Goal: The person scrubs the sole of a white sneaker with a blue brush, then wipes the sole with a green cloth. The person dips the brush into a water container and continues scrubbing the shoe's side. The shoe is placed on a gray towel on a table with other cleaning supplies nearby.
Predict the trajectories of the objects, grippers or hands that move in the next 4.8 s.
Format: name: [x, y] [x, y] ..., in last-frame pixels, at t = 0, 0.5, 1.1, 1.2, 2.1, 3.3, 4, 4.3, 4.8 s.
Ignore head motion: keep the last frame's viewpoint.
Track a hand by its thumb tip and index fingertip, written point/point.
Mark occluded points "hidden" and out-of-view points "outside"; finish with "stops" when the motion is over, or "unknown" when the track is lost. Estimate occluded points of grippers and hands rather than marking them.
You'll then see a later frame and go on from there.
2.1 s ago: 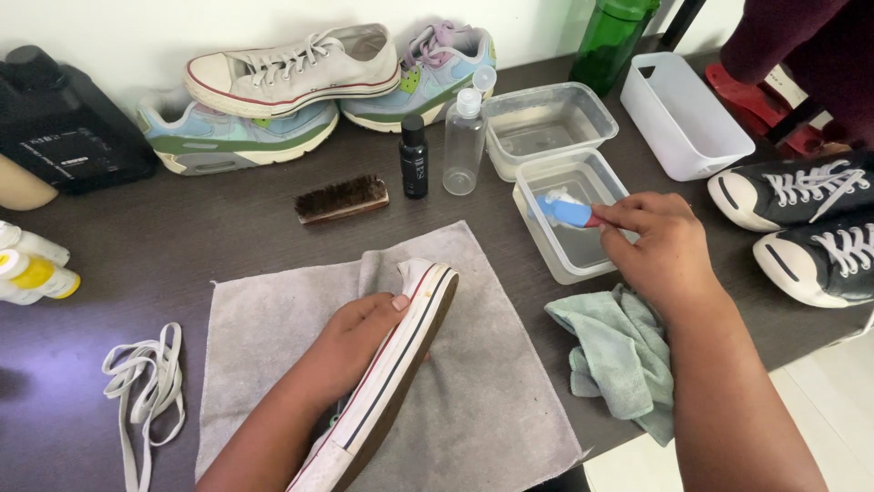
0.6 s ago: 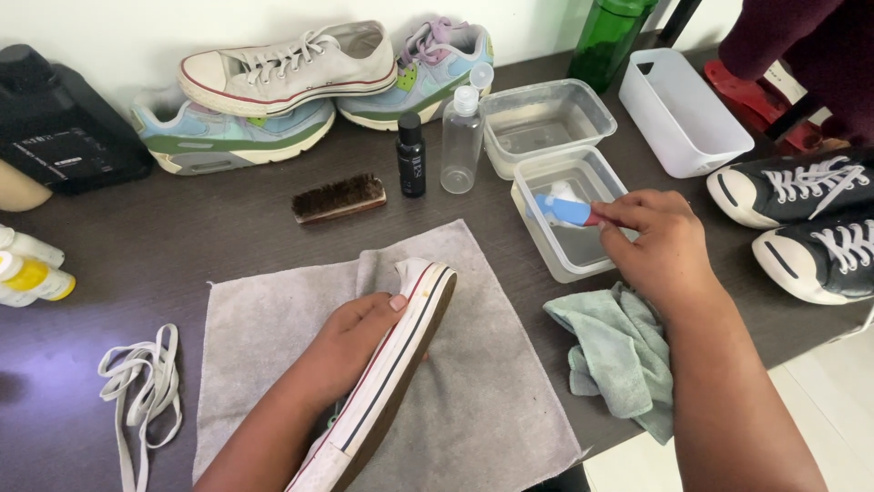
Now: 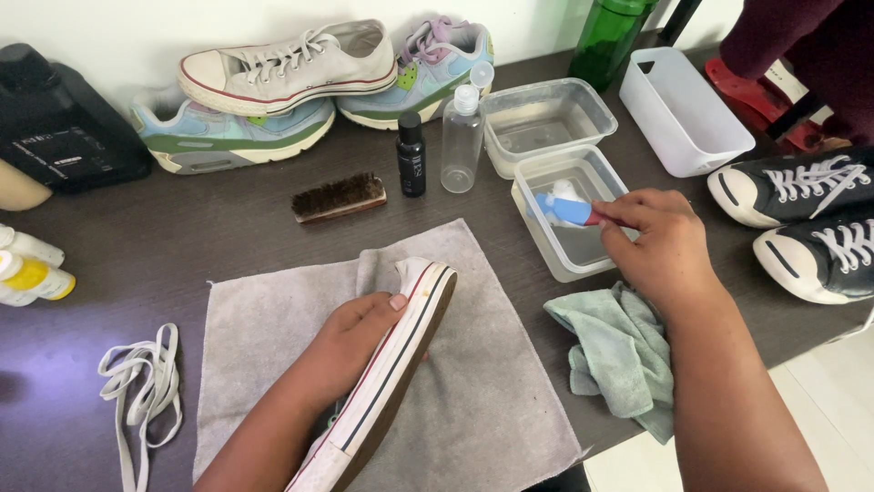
blue scrub brush with red handle: [580, 213] [580, 198] [611, 163] [611, 162] [620, 158] [621, 159] [632, 155] [641, 155] [648, 155]
right hand: [611, 223]/[594, 210] [613, 210]/[604, 189] [648, 192]/[642, 164] [648, 191]/[643, 166] [658, 189]/[649, 165] [662, 189]/[651, 167] [672, 190]/[661, 163] [682, 192]/[671, 165] [690, 193]/[677, 165]

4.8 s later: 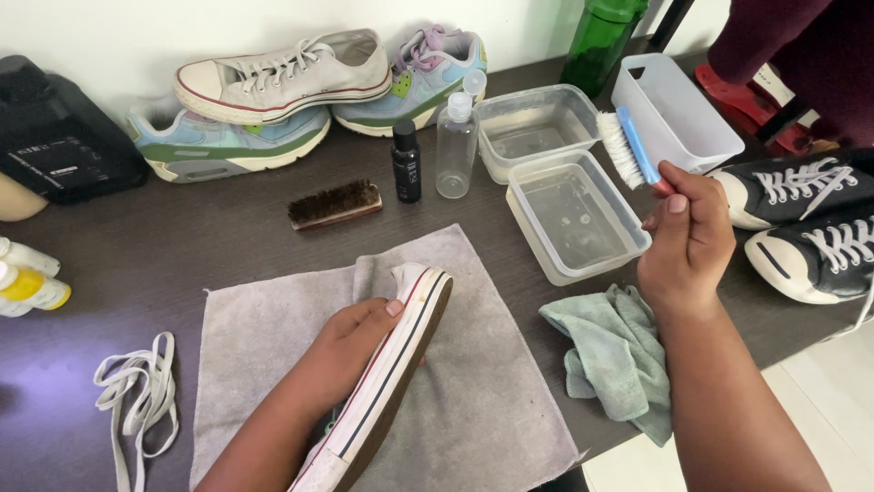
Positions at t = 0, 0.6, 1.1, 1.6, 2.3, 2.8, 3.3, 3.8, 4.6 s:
blue scrub brush with red handle: [639, 160] [633, 164] [631, 167] [624, 164] [622, 163] [632, 158] [640, 155] [606, 169] [603, 172]
right hand: [681, 196]/[668, 169] [676, 196]/[660, 172] [675, 194]/[657, 178] [668, 194]/[655, 175] [644, 197]/[656, 176] [663, 199]/[670, 174] [674, 194]/[671, 170] [644, 194]/[637, 178] [644, 196]/[632, 180]

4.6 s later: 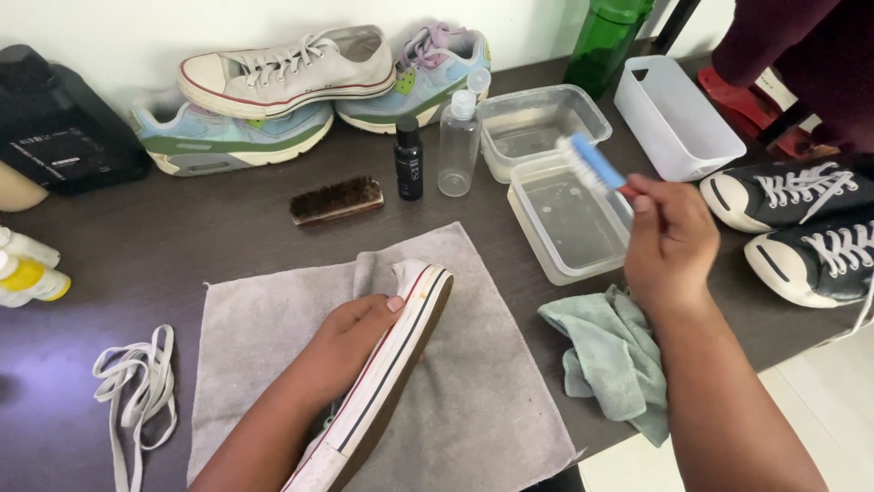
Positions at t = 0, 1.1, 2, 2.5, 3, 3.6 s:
blue scrub brush with red handle: [605, 172] [653, 146] [466, 265] [463, 251] [440, 309] [455, 273]
white canvas sneaker without laces: [374, 380] [368, 387] [369, 402] [379, 397] [375, 402] [384, 401]
right hand: [646, 197]/[634, 181] [689, 188]/[688, 159] [462, 228]/[487, 234] [464, 212]/[473, 216] [428, 260]/[443, 262] [448, 233]/[463, 236]

